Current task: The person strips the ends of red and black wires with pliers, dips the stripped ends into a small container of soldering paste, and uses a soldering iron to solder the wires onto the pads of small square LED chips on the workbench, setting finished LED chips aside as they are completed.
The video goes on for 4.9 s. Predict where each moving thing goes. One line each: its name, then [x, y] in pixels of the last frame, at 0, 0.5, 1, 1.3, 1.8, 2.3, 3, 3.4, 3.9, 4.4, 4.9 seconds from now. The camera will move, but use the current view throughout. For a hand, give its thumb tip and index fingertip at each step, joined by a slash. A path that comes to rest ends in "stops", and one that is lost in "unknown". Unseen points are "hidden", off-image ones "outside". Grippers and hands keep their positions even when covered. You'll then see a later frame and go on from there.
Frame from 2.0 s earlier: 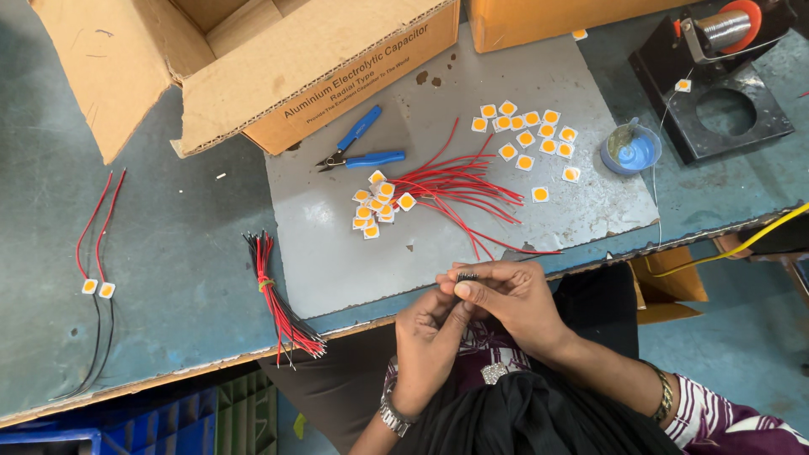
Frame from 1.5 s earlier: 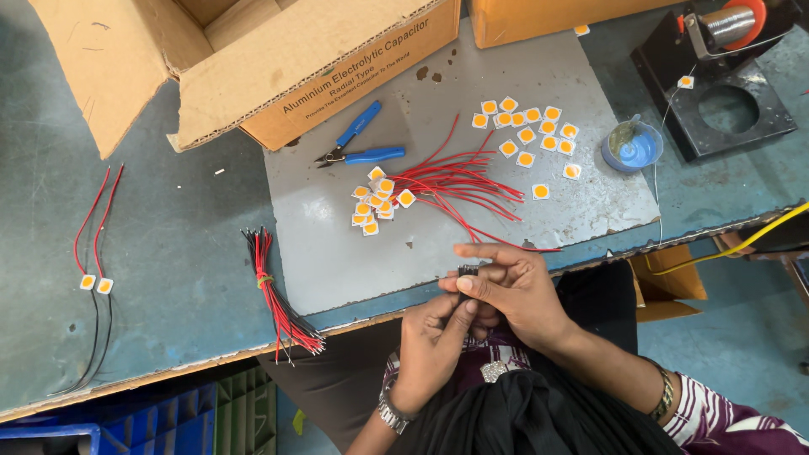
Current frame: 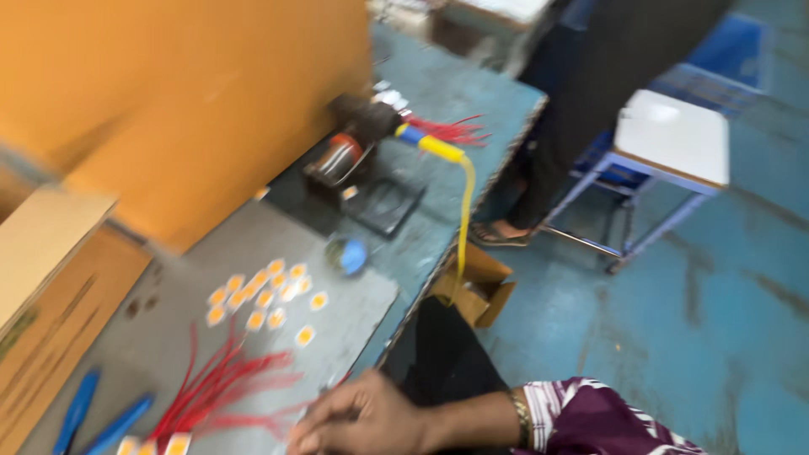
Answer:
bunch of short black wires: hidden hidden hidden outside [329, 453] [343, 420] [346, 430] stops
small blue soldering paste container: [346, 255] [346, 255] [346, 255] [346, 255] [346, 255] [358, 369] [350, 399] [350, 408] [347, 407] [346, 414] [349, 404]
right hand: [317, 435]/[305, 435] [316, 444]/[309, 441] [310, 453]/[297, 450] [355, 309]/[350, 286] [348, 282]/[353, 200] [369, 391]/[350, 328] [371, 408]/[351, 362] [371, 419]/[350, 373] [366, 417]/[348, 371] [370, 419]/[346, 388] [370, 406]/[354, 374]

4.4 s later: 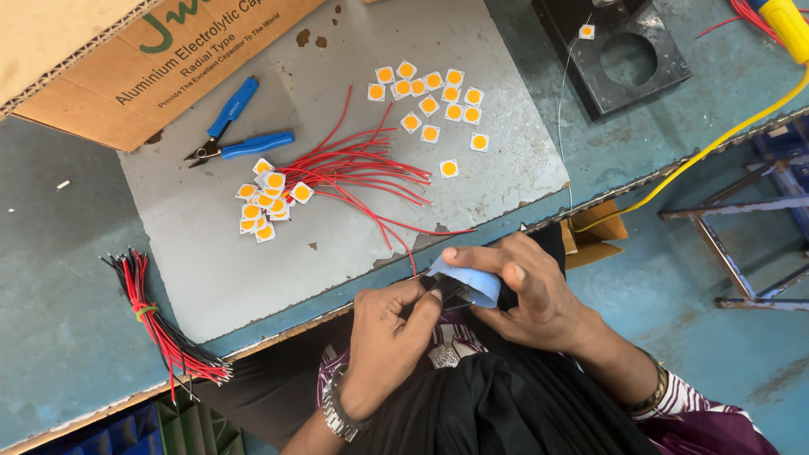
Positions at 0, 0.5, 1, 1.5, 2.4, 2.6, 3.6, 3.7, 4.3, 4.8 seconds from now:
bunch of short black wires: [436, 289] [438, 291] [438, 291] [440, 290] [445, 296] [445, 295] [423, 298] stops
small blue soldering paste container: [465, 281] [473, 274] [480, 250] [468, 277] [478, 259] [482, 258] [477, 263] [477, 264] [471, 273] [478, 269]
right hand: [464, 293]/[512, 267] [471, 283]/[529, 261] [477, 263]/[538, 219] [468, 283]/[528, 255] [478, 267]/[543, 235] [480, 266]/[551, 232] [476, 272]/[554, 236] [475, 274]/[551, 237] [470, 283]/[552, 251] [478, 276]/[554, 243]

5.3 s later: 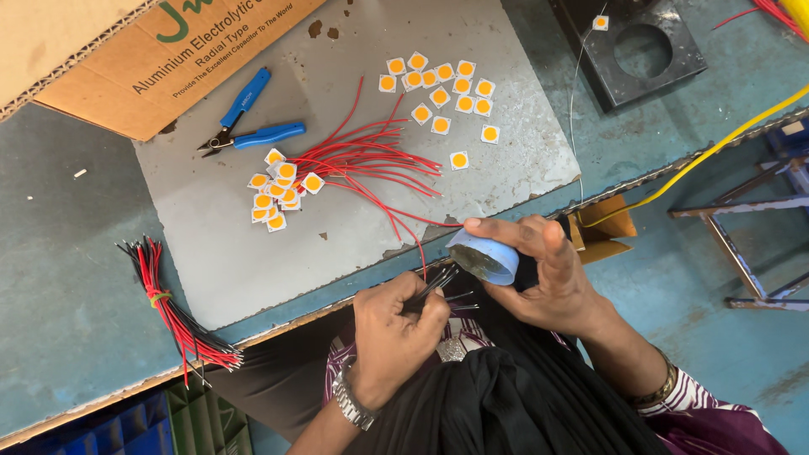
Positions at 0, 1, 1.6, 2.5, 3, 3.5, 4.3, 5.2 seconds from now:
left hand: [437, 290]/[420, 309] [433, 289]/[413, 311] [437, 288]/[419, 307] [436, 290]/[424, 307] [434, 290]/[421, 308] [435, 278]/[428, 282] [432, 293]/[431, 289] [439, 294]/[428, 307]
right hand: [482, 268]/[558, 226] [482, 268]/[562, 229] [472, 277]/[552, 243] [477, 279]/[562, 247] [486, 272]/[566, 238] [490, 261]/[574, 213] [488, 264]/[565, 217] [489, 269]/[565, 234]

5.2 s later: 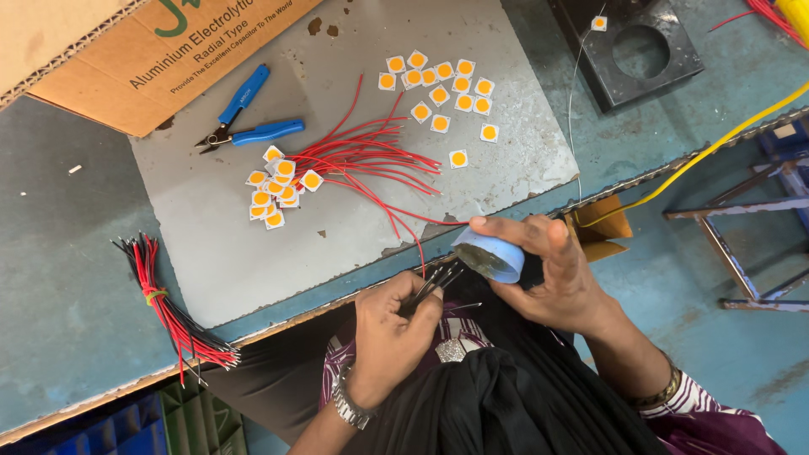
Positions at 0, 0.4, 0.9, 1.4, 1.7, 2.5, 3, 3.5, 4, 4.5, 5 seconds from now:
bunch of short black wires: [420, 294] [418, 293] [408, 279] [410, 276] [407, 274] [416, 277] [427, 281] [431, 280] [426, 291] [412, 299] [133, 420]
small blue soldering paste container: [488, 255] [488, 255] [487, 246] [485, 247] [474, 256] [464, 257] [463, 262] [461, 267] [474, 251] [475, 251] [540, 132]
left hand: [436, 292]/[425, 306] [433, 290]/[425, 304] [434, 271]/[407, 298] [429, 277]/[423, 275] [423, 276]/[420, 270] [434, 278]/[425, 276] [444, 283]/[430, 288] [448, 285]/[432, 293] [445, 293]/[434, 298] [435, 304]/[429, 304] [153, 398]/[143, 391]
right hand: [487, 266]/[563, 230] [487, 264]/[562, 229] [485, 258]/[562, 210] [483, 268]/[505, 195] [480, 281]/[460, 220] [462, 277]/[515, 205] [459, 284]/[512, 213] [457, 287]/[503, 219] [473, 271]/[535, 206] [473, 276]/[537, 197] [492, 164]/[610, 50]

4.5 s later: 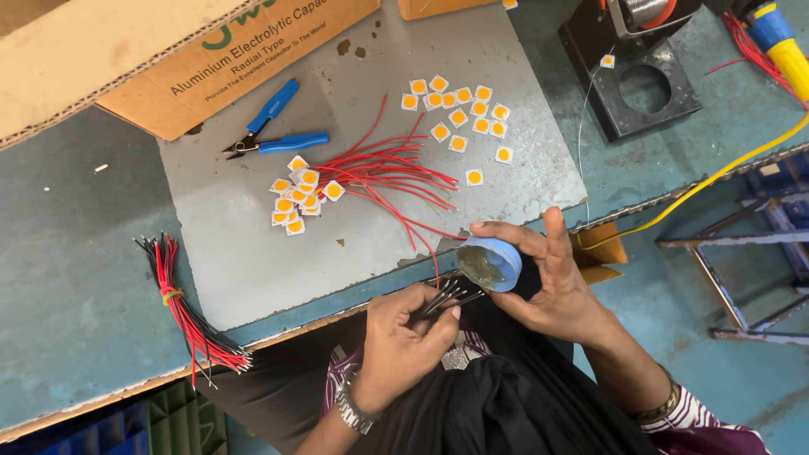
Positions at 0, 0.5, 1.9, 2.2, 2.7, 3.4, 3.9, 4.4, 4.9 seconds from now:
bunch of short black wires: [432, 306] [157, 415] [242, 250] [244, 258] [244, 264] [244, 270] [234, 271] [239, 271] [259, 295]
small blue soldering paste container: [488, 264] [550, 157] [520, 56] stops
square LED chip with red wire: [332, 191] [332, 191] [332, 191] [332, 191] [348, 217] [350, 223] [426, 139] [331, 211] [336, 259]
left hand: [454, 311]/[449, 311] [178, 394]/[168, 387] [268, 221]/[258, 219] [273, 228]/[264, 229] [275, 239]/[265, 235] [277, 241]/[268, 238] [261, 236]/[251, 230] [267, 244]/[254, 229] [293, 276]/[286, 267]
right hand: [489, 286]/[558, 212] [509, 183]/[619, 89] [368, 222]/[346, 193] [405, 217]/[390, 194] [389, 212]/[366, 168] [386, 215]/[356, 163] [450, 137]/[457, 55] [353, 199]/[342, 188] [371, 234]/[347, 236]

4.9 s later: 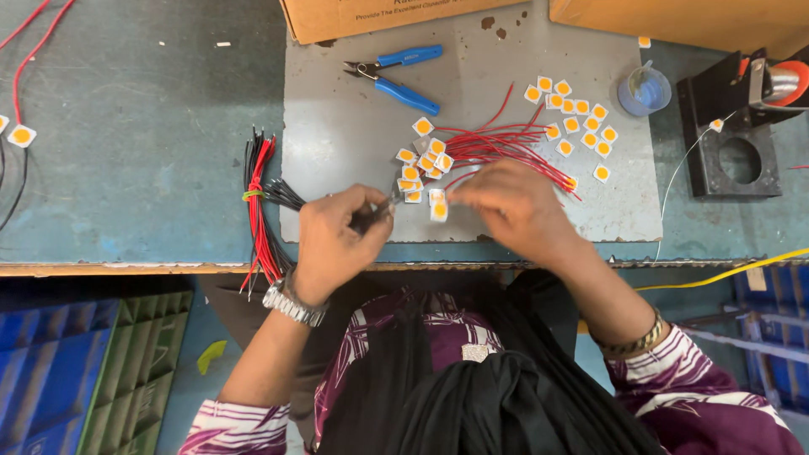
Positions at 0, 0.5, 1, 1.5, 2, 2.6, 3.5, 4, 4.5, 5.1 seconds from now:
bunch of short black wires: [348, 220] [357, 241] [359, 241] [361, 240] [357, 236] [351, 241] [358, 239] stops
yellow and blue soldering iron: hidden hidden hidden hidden hidden outside [744, 204] [589, 223] [552, 223] [542, 231]
square LED chip with red wire: [439, 211] [432, 222] [431, 222] [433, 218] [428, 224] [422, 229] [431, 224] [433, 217] stops
left hand: [386, 214]/[382, 203] [405, 245]/[402, 239] [401, 255]/[400, 244] [401, 261]/[401, 242] [398, 267]/[400, 241] [401, 258]/[394, 246] [400, 268]/[403, 241] [411, 265]/[409, 234] stops
right hand: [475, 200]/[455, 193] [466, 228]/[446, 214] [463, 226]/[446, 212] [507, 223]/[502, 213] [805, 189]/[797, 191] outside [796, 199]/[758, 197] [568, 215]/[568, 215] [525, 217]/[531, 210] [509, 223]/[517, 218]

